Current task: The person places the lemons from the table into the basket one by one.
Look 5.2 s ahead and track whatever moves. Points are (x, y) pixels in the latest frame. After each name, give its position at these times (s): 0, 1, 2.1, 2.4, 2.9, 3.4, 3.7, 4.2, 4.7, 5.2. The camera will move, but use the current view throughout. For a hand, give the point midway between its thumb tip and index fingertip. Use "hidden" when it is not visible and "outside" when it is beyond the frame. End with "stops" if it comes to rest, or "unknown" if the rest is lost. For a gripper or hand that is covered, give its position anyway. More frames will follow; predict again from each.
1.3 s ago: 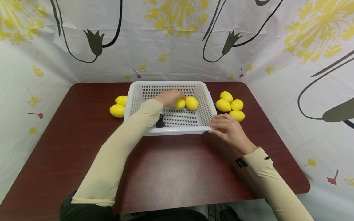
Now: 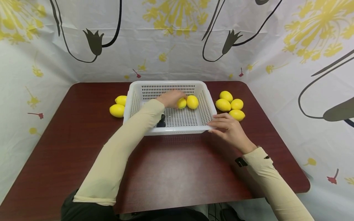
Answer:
left hand: (185, 104) (186, 104) (184, 103) (184, 102) (184, 99) (184, 96) (182, 95) (176, 92) (169, 91) unknown

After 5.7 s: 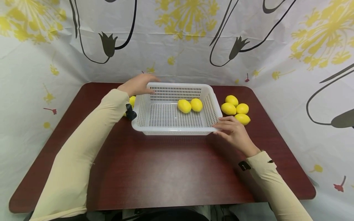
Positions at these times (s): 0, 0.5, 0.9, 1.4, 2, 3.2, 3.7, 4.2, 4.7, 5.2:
left hand: (160, 87) (151, 86) (146, 87) (138, 89) (133, 95) (133, 108) (133, 110) (135, 114) (136, 118) (133, 118)

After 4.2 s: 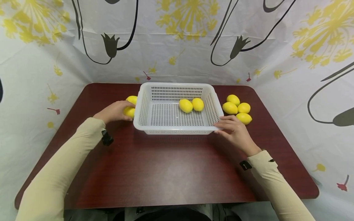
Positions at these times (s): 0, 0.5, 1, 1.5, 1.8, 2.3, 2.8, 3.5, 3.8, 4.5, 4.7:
yellow lemon: (129, 112) (130, 116) (128, 116) (127, 116) (126, 115) (125, 109) (123, 102) (124, 93) (125, 92) (135, 89) (139, 89)
left hand: (137, 114) (138, 117) (135, 117) (132, 117) (132, 117) (131, 111) (129, 103) (130, 95) (132, 93) (142, 91) (145, 91)

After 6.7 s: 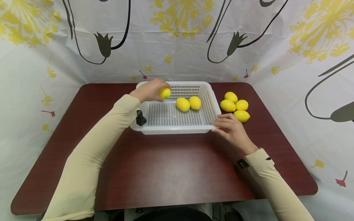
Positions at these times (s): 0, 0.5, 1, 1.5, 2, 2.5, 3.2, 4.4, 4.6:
yellow lemon: (164, 93) (167, 96) (169, 97) (171, 98) (172, 100) (173, 102) (173, 103) stops
left hand: (171, 95) (173, 98) (175, 99) (176, 100) (176, 102) (177, 104) (178, 105) unknown

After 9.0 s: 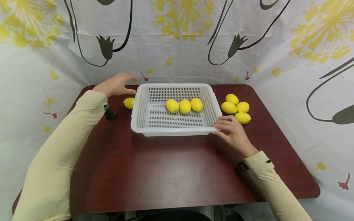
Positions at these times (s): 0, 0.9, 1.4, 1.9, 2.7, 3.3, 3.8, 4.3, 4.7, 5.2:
yellow lemon: (130, 103) (130, 103) (130, 103) (130, 102) (131, 103) (130, 106) (131, 109) stops
left hand: (140, 86) (134, 95) (135, 99) (137, 103) (139, 106) (138, 108) (140, 111) (136, 111) stops

